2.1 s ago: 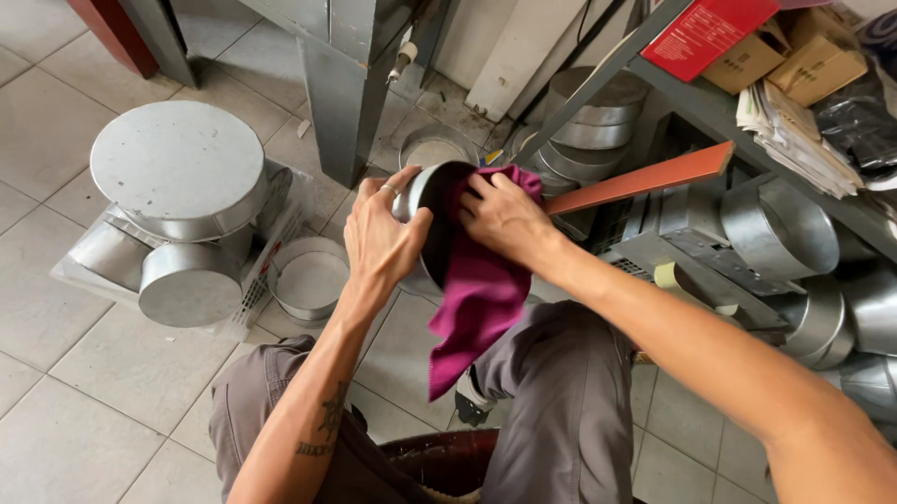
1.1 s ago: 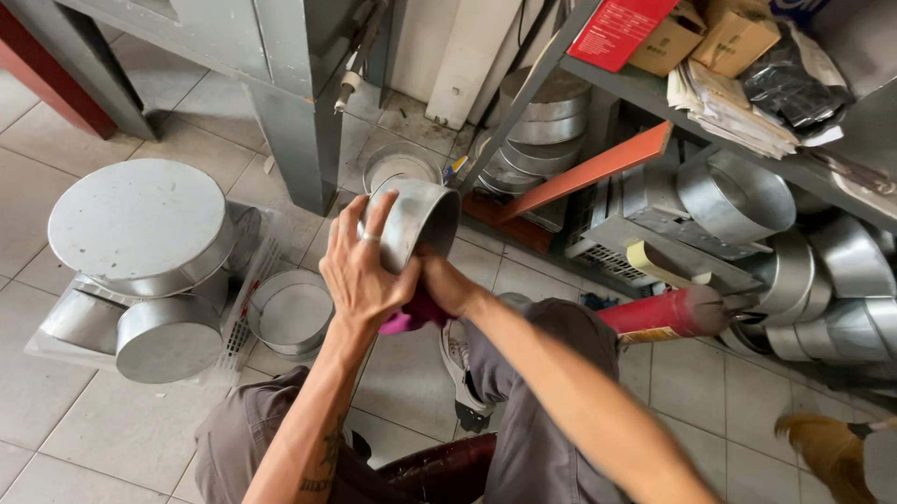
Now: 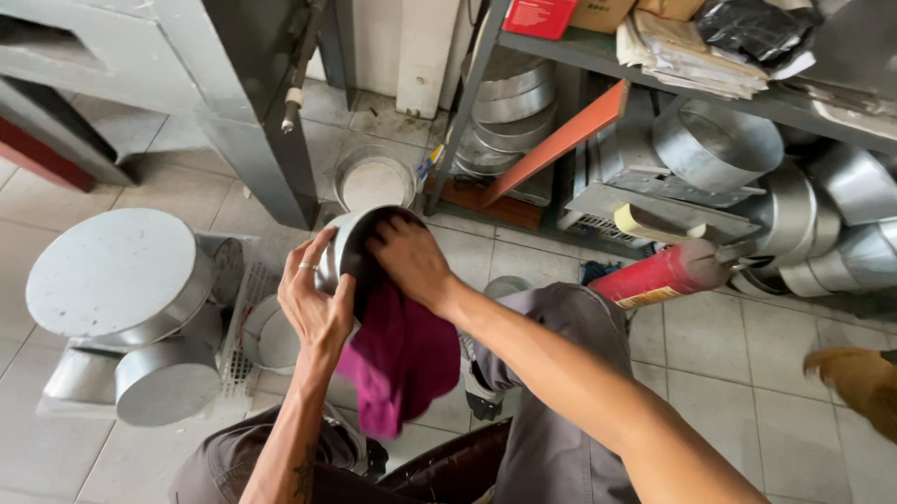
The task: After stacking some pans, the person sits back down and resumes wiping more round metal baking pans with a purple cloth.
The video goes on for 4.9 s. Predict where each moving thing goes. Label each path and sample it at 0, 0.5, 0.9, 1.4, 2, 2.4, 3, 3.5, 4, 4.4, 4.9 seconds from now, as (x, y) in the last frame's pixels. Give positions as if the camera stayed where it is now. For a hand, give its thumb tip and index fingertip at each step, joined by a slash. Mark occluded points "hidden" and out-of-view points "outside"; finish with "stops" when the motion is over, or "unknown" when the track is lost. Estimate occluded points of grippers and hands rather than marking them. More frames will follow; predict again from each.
small round metal baking pan: (362, 249) (370, 254) (368, 267) (377, 281) (353, 251) (377, 239) (357, 282) (367, 272) (366, 257) (373, 265) (386, 264)
purple cloth: (398, 350) (371, 322) (429, 311) (453, 246) (370, 270) (425, 257) (380, 267) (398, 253) (422, 254) (416, 255) (434, 249)
left hand: (348, 288)/(333, 232) (333, 281)/(320, 230) (303, 237)/(315, 249) (359, 260)/(363, 269) (349, 257)/(360, 264) (382, 282)/(388, 291) (344, 267)/(355, 289) (340, 267)/(354, 292) (313, 261)/(330, 283) (336, 273)/(349, 302) (337, 265)/(354, 296)
right hand: (381, 255)/(372, 254) (345, 353)/(363, 337) (430, 302)/(409, 280) (449, 183)/(438, 168) (374, 232)/(361, 228) (389, 174)/(384, 186) (373, 228)/(359, 234) (395, 211)/(380, 219) (422, 246)/(408, 240) (401, 204)/(387, 211) (444, 223)/(422, 231)

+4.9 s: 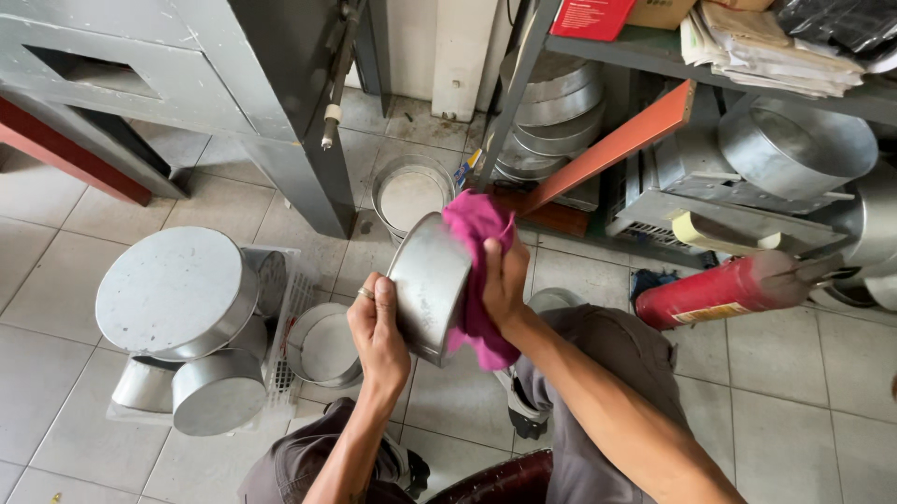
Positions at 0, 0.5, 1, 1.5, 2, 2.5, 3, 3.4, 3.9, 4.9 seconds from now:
small round metal baking pan: (429, 287) (404, 283) (399, 272) (444, 260) (388, 309) (435, 263) (403, 307) (412, 292) (413, 287) (399, 305)
purple cloth: (479, 273) (444, 263) (437, 271) (488, 292) (466, 260) (450, 320) (474, 246) (448, 283) (466, 278) (409, 275)
left hand: (380, 288)/(397, 320) (385, 293)/(397, 325) (383, 303)/(396, 331) (400, 312)/(417, 287) (376, 302)/(383, 296) (405, 326)/(418, 306) (373, 272)/(371, 310) (378, 284)/(378, 321) (383, 285)/(385, 317) (373, 284)/(382, 311)
right hand: (490, 246)/(466, 253) (432, 255)/(424, 272) (440, 235)/(422, 249) (504, 195)/(466, 214) (414, 308)/(419, 296) (483, 191)/(467, 219) (429, 265)/(416, 268) (444, 237)/(429, 242) (447, 222)/(425, 240) (395, 254)/(401, 243)

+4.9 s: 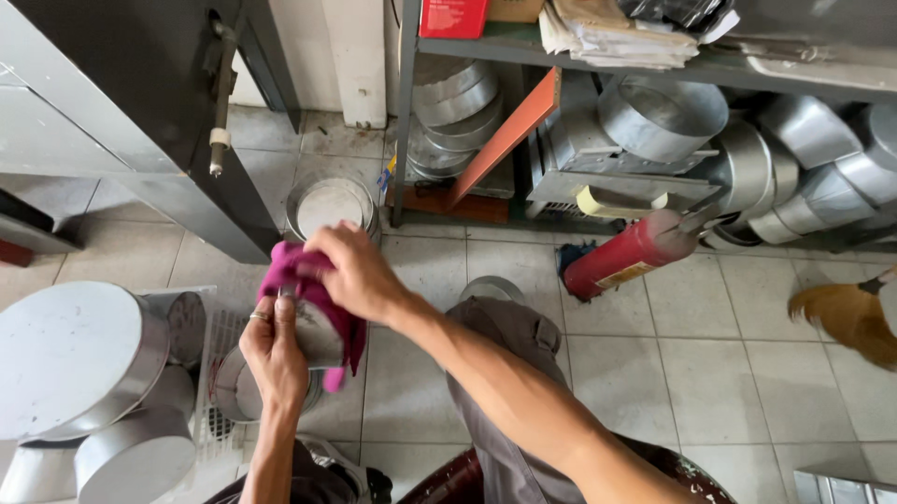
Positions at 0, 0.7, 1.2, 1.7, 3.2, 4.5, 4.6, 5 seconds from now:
small round metal baking pan: (317, 326) (300, 296) (305, 303) (302, 300) (275, 301) (338, 295) (329, 287) (309, 301)
purple cloth: (320, 294) (322, 186) (320, 275) (354, 287) (302, 280) (360, 379) (372, 394) (360, 328)
left hand: (284, 310)/(300, 335) (257, 292)/(270, 321) (266, 306)/(285, 328) (265, 328)/(278, 354) (241, 311)/(267, 336) (330, 309)/(303, 269) (326, 312)/(292, 269) (298, 322)/(267, 283)
right hand: (300, 275)/(306, 263) (332, 168)/(310, 134) (302, 252)/(298, 261) (320, 220)/(309, 240) (288, 332)/(293, 342) (318, 283)/(314, 295) (321, 277)/(309, 286) (335, 299)/(334, 311)

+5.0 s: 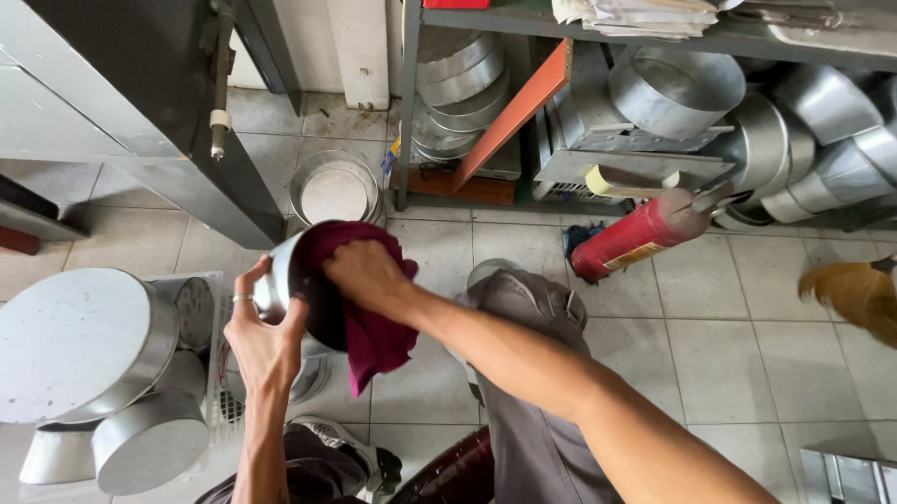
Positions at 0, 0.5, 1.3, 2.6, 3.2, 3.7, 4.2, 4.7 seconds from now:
small round metal baking pan: (315, 284) (354, 255) (352, 290) (281, 261) (302, 266) (338, 282) (306, 281) (326, 284)
purple cloth: (367, 311) (385, 327) (397, 260) (345, 383) (374, 216) (360, 232) (336, 237) (358, 279)
left hand: (306, 305)/(274, 266) (336, 286)/(310, 243) (312, 302)/(295, 258) (275, 323)/(198, 261) (266, 295)/(227, 244) (305, 294)/(296, 253) (287, 301)/(260, 249) (310, 312)/(279, 248)
right hand: (341, 282)/(340, 294) (331, 291)/(311, 284) (346, 239)/(346, 247) (323, 344)/(302, 351) (368, 174)/(330, 135) (322, 294)/(314, 290) (336, 322)/(327, 308) (357, 270)/(343, 257)

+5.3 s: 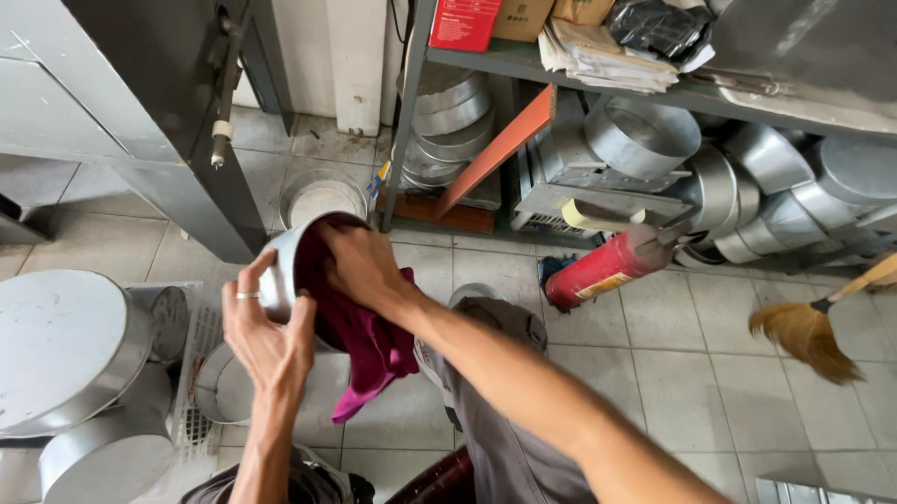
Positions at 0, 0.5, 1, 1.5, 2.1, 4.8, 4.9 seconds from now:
small round metal baking pan: (311, 273) (290, 271) (290, 266) (288, 281) (287, 217) (306, 329) (312, 317)
purple cloth: (364, 333) (333, 334) (348, 284) (339, 294) (348, 238) (360, 307) (379, 288)
left hand: (313, 307)/(279, 260) (270, 296)/(237, 252) (249, 295)/(229, 242) (283, 320)/(252, 263) (258, 288)/(276, 277) (291, 311)/(305, 330) (295, 325)/(304, 347)
right hand: (329, 266)/(325, 252) (310, 345)/(270, 335) (369, 232)/(367, 236) (341, 257)/(347, 246) (357, 243)/(378, 233) (307, 300)/(314, 289) (296, 272)/(302, 260)

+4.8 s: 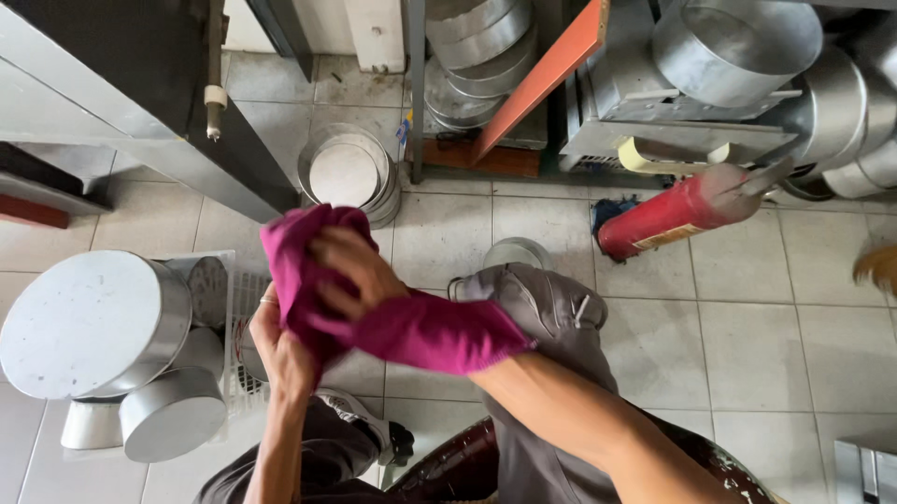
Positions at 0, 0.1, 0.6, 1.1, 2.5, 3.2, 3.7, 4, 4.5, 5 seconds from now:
small round metal baking pan: (315, 322) (321, 308) (332, 316) (330, 322) (237, 340) (257, 344) (262, 335) (258, 334) (264, 322) (264, 322)
purple cloth: (364, 301) (384, 278) (390, 316) (363, 296) (388, 256) (359, 267) (366, 246) (382, 225) (474, 174) (516, 175)
left hand: (297, 305)/(314, 323) (303, 319)/(316, 340) (305, 290)/(323, 301) (271, 303)/(297, 328) (286, 356)/(281, 358) (320, 340)/(302, 344) (313, 330)/(297, 338) (308, 321)/(291, 336) (346, 219)/(333, 200) (386, 195)/(337, 150)
right hand: (305, 300)/(314, 285) (288, 272)/(297, 254) (289, 304)/(288, 290) (313, 272)/(316, 270) (354, 193)/(364, 203) (303, 224)/(316, 204) (309, 189)/(332, 167) (364, 159)/(378, 164) (440, 132)/(409, 163) (464, 159)/(432, 166)

